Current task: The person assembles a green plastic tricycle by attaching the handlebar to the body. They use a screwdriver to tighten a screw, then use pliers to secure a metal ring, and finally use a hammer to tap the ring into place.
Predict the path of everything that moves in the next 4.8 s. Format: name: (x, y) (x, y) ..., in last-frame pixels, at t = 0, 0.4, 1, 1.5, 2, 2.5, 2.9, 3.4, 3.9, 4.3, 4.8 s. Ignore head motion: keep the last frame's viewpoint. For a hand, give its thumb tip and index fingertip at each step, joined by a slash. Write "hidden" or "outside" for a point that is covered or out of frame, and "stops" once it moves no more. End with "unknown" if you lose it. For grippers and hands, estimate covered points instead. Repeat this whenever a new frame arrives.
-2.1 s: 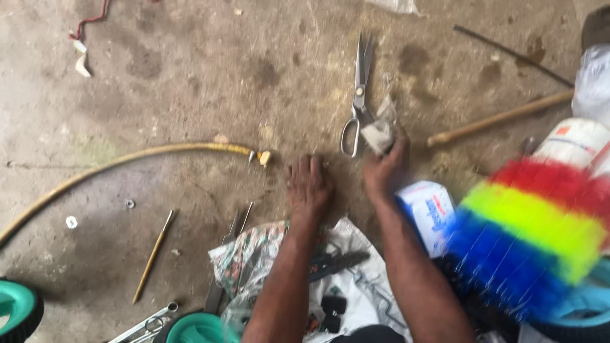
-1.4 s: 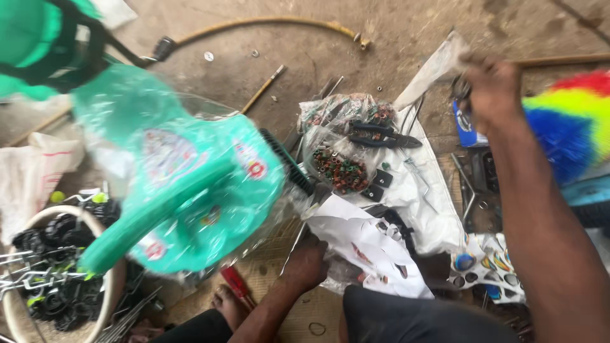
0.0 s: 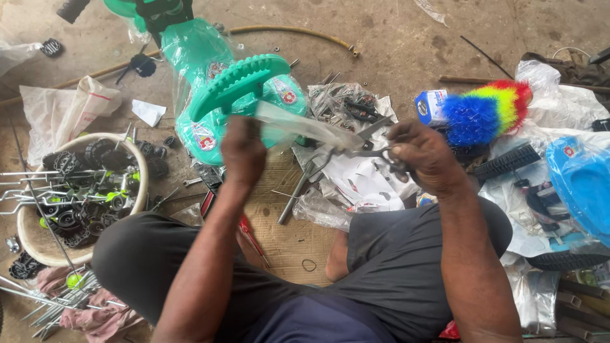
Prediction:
green plastic tricycle: (224, 91) (224, 91) (224, 91) (245, 88) (240, 86) (238, 88) (278, 85) (298, 90) (302, 97) (303, 107) (310, 125)
large metal scissors: (374, 151) (427, 123) (332, 141) (310, 148) (303, 140) (299, 135) (349, 120) (380, 143) (378, 150) (376, 166) (393, 180)
right hand: (395, 152)/(392, 138) (460, 131)/(462, 118) (374, 147)/(374, 130) (303, 157)/(303, 144) (298, 137)/(295, 127) (291, 117)/(292, 119) (340, 92)/(343, 94) (372, 110)/(375, 100) (371, 126)/(373, 118) (367, 147)/(369, 136) (378, 164)/(380, 146)

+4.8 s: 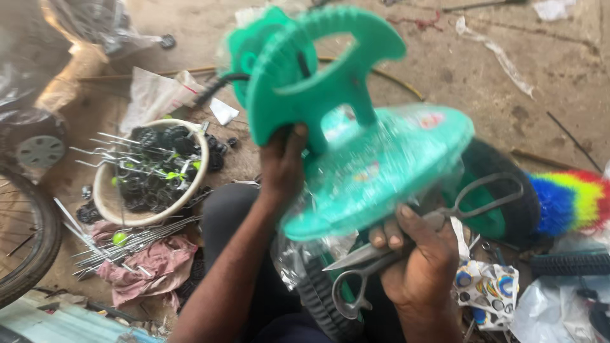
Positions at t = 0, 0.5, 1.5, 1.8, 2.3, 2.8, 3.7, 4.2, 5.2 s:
green plastic tricycle: (353, 157) (318, 166) (321, 146) (311, 146) (308, 150) (303, 159) (288, 158) (280, 156) (278, 154)
large metal scissors: (419, 233) (444, 273) (407, 183) (393, 135) (319, 4) (361, 86) (329, 158) (323, 156) (323, 153)
left hand: (303, 126)/(309, 124) (287, 134)/(291, 125) (275, 124)/(268, 120) (282, 125)/(272, 117) (281, 127)/(274, 120) (277, 128)/(271, 124) (284, 128)/(278, 124) stops
right hand: (408, 213)/(415, 196) (450, 260)/(456, 207) (389, 189)/(382, 157) (374, 152)/(371, 121) (298, 34)/(278, 12) (350, 112)/(357, 80) (312, 165)/(322, 163) (307, 164)/(318, 163) (311, 163)/(321, 158)

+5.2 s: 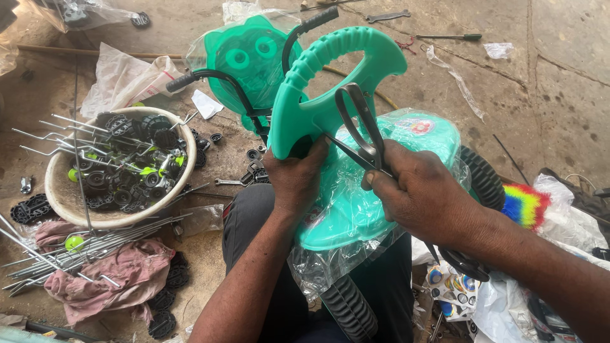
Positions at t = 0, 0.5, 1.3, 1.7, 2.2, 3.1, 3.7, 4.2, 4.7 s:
large metal scissors: (379, 170) (372, 168) (379, 178) (380, 173) (370, 163) (372, 178) (364, 170) (358, 167) (365, 168)
left hand: (326, 138)/(316, 134) (326, 140)/(317, 135) (326, 145)/(318, 138) (333, 144)/(325, 138) (336, 148)/(326, 137) (338, 149)/(329, 145) (343, 148)/(334, 142) (341, 148)/(336, 148) (344, 144)/(338, 143)
right hand: (369, 178)/(373, 174) (362, 176)/(368, 163) (368, 187)/(368, 185) (372, 184)/(375, 179) (361, 169)/(373, 166) (383, 200)/(365, 155) (393, 182)/(369, 148) (384, 176)/(378, 158) (387, 179)/(375, 154)

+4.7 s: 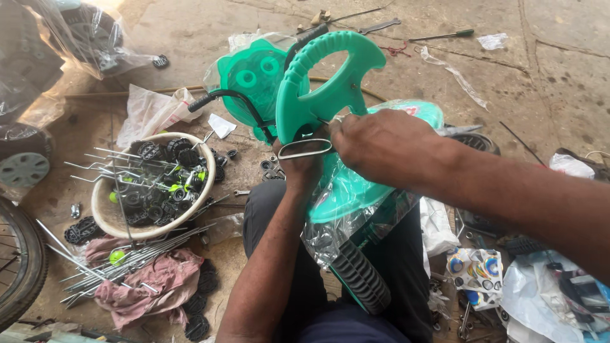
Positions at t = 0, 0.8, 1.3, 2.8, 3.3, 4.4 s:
green plastic tricycle: (334, 148) (370, 154) (358, 138) (355, 147) (336, 144) (307, 116)
large metal scissors: (341, 141) (421, 262) hidden hidden hidden hidden
left hand: (327, 127)/(322, 127) (325, 123)/(316, 115) (314, 120)/(305, 114) (322, 131)/(308, 121) (295, 130)/(277, 115) (265, 124)/(254, 113)
right hand: (360, 147)/(349, 129) (412, 271)/(420, 273) (371, 233)/(377, 234) (437, 202)/(436, 199) (402, 212)/(398, 208) (296, 148)/(294, 141)

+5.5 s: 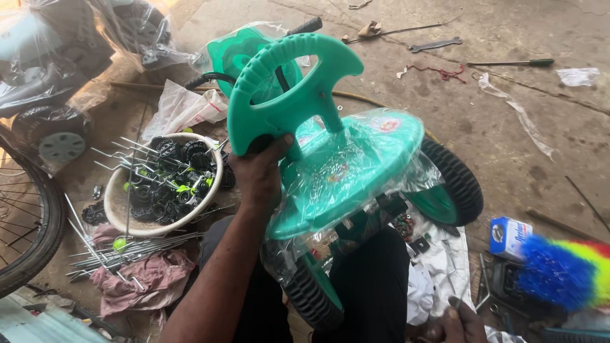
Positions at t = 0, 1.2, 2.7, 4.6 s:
green plastic tricycle: (329, 162) (306, 162) (304, 158) hidden
left hand: (289, 140)/(278, 129) (280, 127)/(272, 120) (282, 125)/(278, 121) unknown
right hand: (450, 320)/(448, 306) (294, 143)/(297, 140) (279, 121)/(289, 127) (479, 196)/(475, 200)

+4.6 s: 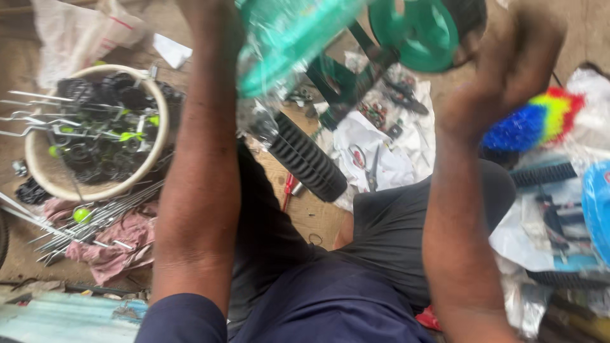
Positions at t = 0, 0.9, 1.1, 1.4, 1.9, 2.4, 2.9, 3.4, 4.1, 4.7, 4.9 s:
green plastic tricycle: hidden hidden (329, 38) (337, 34) (318, 35) (293, 62) (301, 61) (305, 62) stops
steel claw hammer: (298, 188) (342, 189) (351, 190) (366, 190) (423, 153) (334, 125) (340, 134) (362, 174) (367, 141) (375, 168) (358, 108)
thin metal pin: hidden hidden hidden outside (288, 1) (281, 44) (286, 53) (291, 54) (306, 60) (297, 64) (294, 63)
right hand: (471, 44)/(466, 51) (316, 164)/(316, 168) (319, 168)/(323, 169) (366, 194)/(364, 213) (408, 186)/(420, 178) (375, 131)/(390, 99) (383, 137)/(400, 106) (386, 151)/(406, 121) (397, 137)/(412, 105) (400, 152)/(415, 121) (395, 135)/(414, 107)

